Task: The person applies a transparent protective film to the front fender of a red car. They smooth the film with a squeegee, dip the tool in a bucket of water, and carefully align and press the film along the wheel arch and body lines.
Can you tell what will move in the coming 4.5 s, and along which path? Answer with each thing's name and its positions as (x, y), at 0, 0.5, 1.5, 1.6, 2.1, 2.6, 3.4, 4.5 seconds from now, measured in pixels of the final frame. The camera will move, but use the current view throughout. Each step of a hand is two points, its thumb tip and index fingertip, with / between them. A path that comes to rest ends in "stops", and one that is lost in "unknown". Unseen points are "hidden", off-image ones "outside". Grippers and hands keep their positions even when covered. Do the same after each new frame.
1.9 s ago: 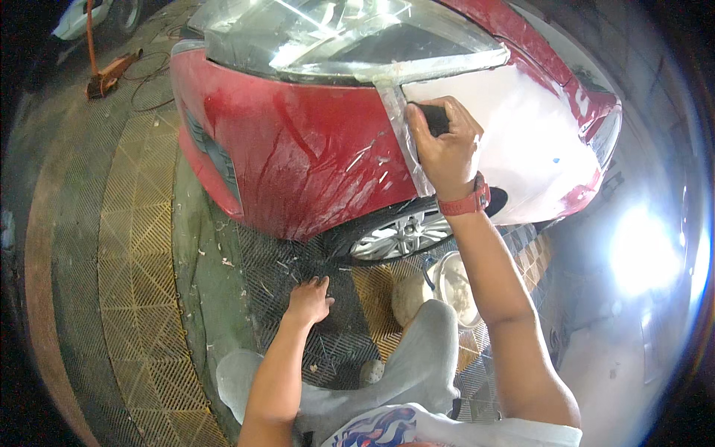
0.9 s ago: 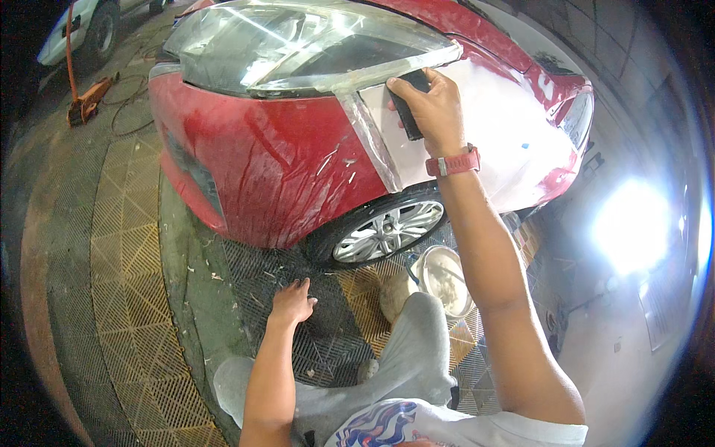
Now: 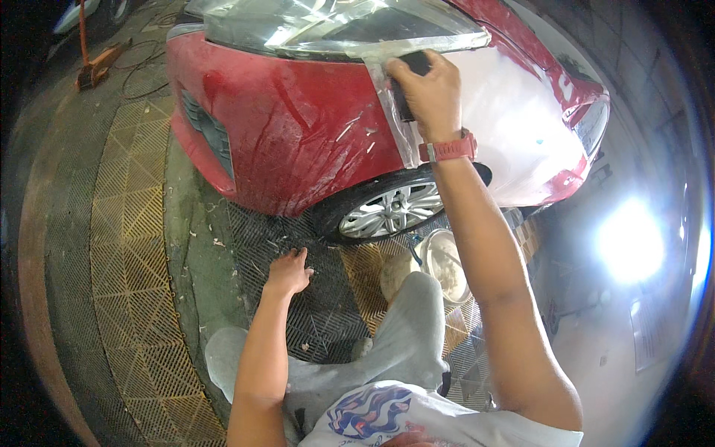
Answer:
black rectangular squeegee pad: (411, 72) (413, 74) (423, 95) (436, 91) (416, 95) (415, 96) (434, 273) (452, 148)
left hand: (311, 271)/(301, 248) (309, 272)/(301, 249) (309, 275)/(301, 250) (307, 274)/(298, 249) (308, 275)/(299, 250) (307, 276)/(299, 251) (383, 158)/(390, 118) (402, 158)/(377, 114)
right hand: (397, 62)/(406, 68) (392, 67)/(403, 66) (403, 83)/(415, 84) (409, 76)/(418, 79) (399, 93)/(410, 96) (397, 93)/(408, 96) (433, 274)/(432, 263) (460, 152)/(461, 141)

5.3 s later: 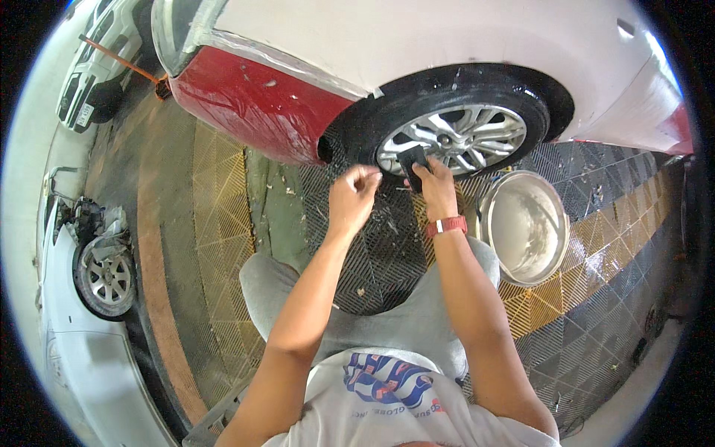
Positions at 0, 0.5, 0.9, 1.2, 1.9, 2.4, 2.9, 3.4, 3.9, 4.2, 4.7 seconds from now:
strip of masking tape: (296, 64) (296, 64) (305, 61) (303, 64) (297, 61) (305, 62) (300, 58) (302, 60) (305, 61) (291, 84) (205, 69)
left hand: (382, 178)/(372, 165) (360, 97)/(364, 83) (364, 95)/(367, 90) (372, 99)/(374, 94) (368, 96)/(372, 93) (345, 93)/(367, 94) (359, 94)/(367, 95) (355, 93)/(364, 95) (323, 101)/(332, 101) (259, 118)/(267, 117) (140, 102)/(147, 99)
right hand: (415, 167)/(411, 166) (407, 165)/(402, 161) stops

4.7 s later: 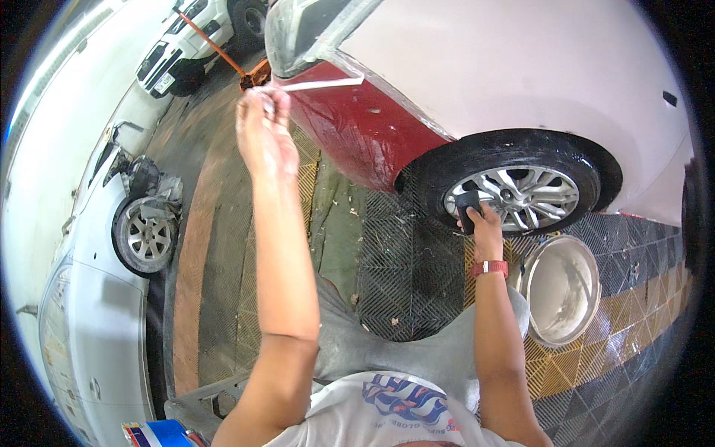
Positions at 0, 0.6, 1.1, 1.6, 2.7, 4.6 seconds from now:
strip of masking tape: (322, 84) (304, 116) (433, 214) (420, 259) stops
left hand: (251, 91)/(257, 91) (303, 97)/(311, 106) (414, 213)/(405, 208) (436, 170)/(426, 158) (433, 138)/(429, 138) (443, 140)/(437, 142)

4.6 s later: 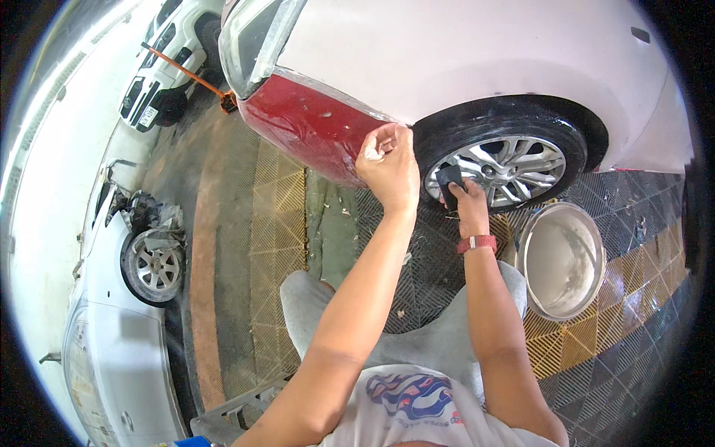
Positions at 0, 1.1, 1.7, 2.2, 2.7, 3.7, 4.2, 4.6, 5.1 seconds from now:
left hand: (402, 125)/(397, 128) (396, 120)/(394, 126) (391, 122)/(392, 128) (389, 115)/(389, 123) (366, 127)/(366, 129) (364, 125)/(367, 126) (374, 110)/(376, 115) (374, 107)/(371, 112) (363, 113)/(358, 113)

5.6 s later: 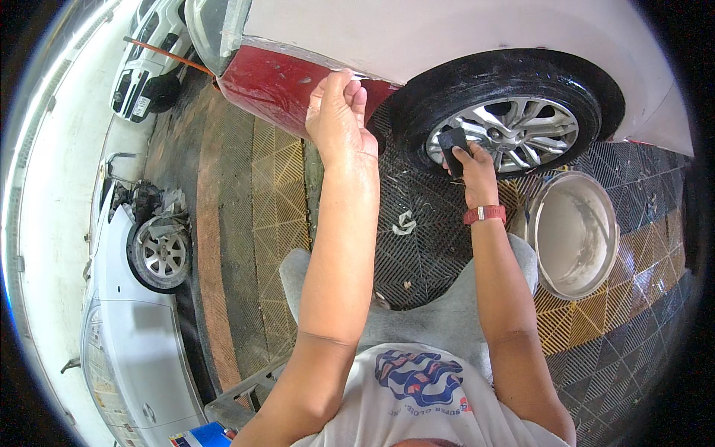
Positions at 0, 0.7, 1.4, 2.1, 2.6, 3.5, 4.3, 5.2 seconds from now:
black rectangular squeegee pad: (454, 146) (452, 147) (452, 148) (454, 148) (457, 148) (455, 150) (454, 151) (420, 140)
strip of masking tape: (315, 59) (301, 55) (315, 60) (281, 63) (223, 69) (245, 43) (267, 71) hidden
left hand: (346, 70)/(335, 74) (328, 67)/(331, 68) (333, 65)/(332, 72) (259, 93)/(257, 83) (191, 116)/(189, 107) (278, 43)/(260, 34) (270, 37)/(265, 31) (406, 228)/(407, 217)
right hand: (455, 146)/(450, 143) (454, 148)/(449, 146) (453, 149)/(449, 144) (455, 148)/(451, 146) (457, 149)/(453, 146) (456, 150)/(452, 146) (454, 151)/(450, 146) (428, 156)/(429, 148)

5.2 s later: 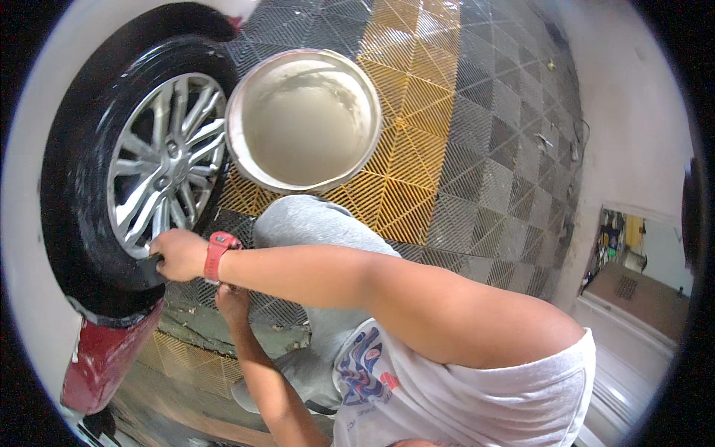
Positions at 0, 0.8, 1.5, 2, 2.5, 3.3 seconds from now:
black rectangular squeegee pad: (149, 268) (167, 263) (125, 226) (77, 169) hidden hidden
left hand: (244, 283)/(234, 277) (225, 279)/(221, 270) (233, 266)/(200, 260) (56, 326)/(23, 289) (100, 318)/(71, 305) (79, 342)/(50, 362)
right hand: (164, 267)/(159, 258) (175, 272)/(169, 264) (306, 105)/(306, 99) (65, 166)/(70, 165) unknown

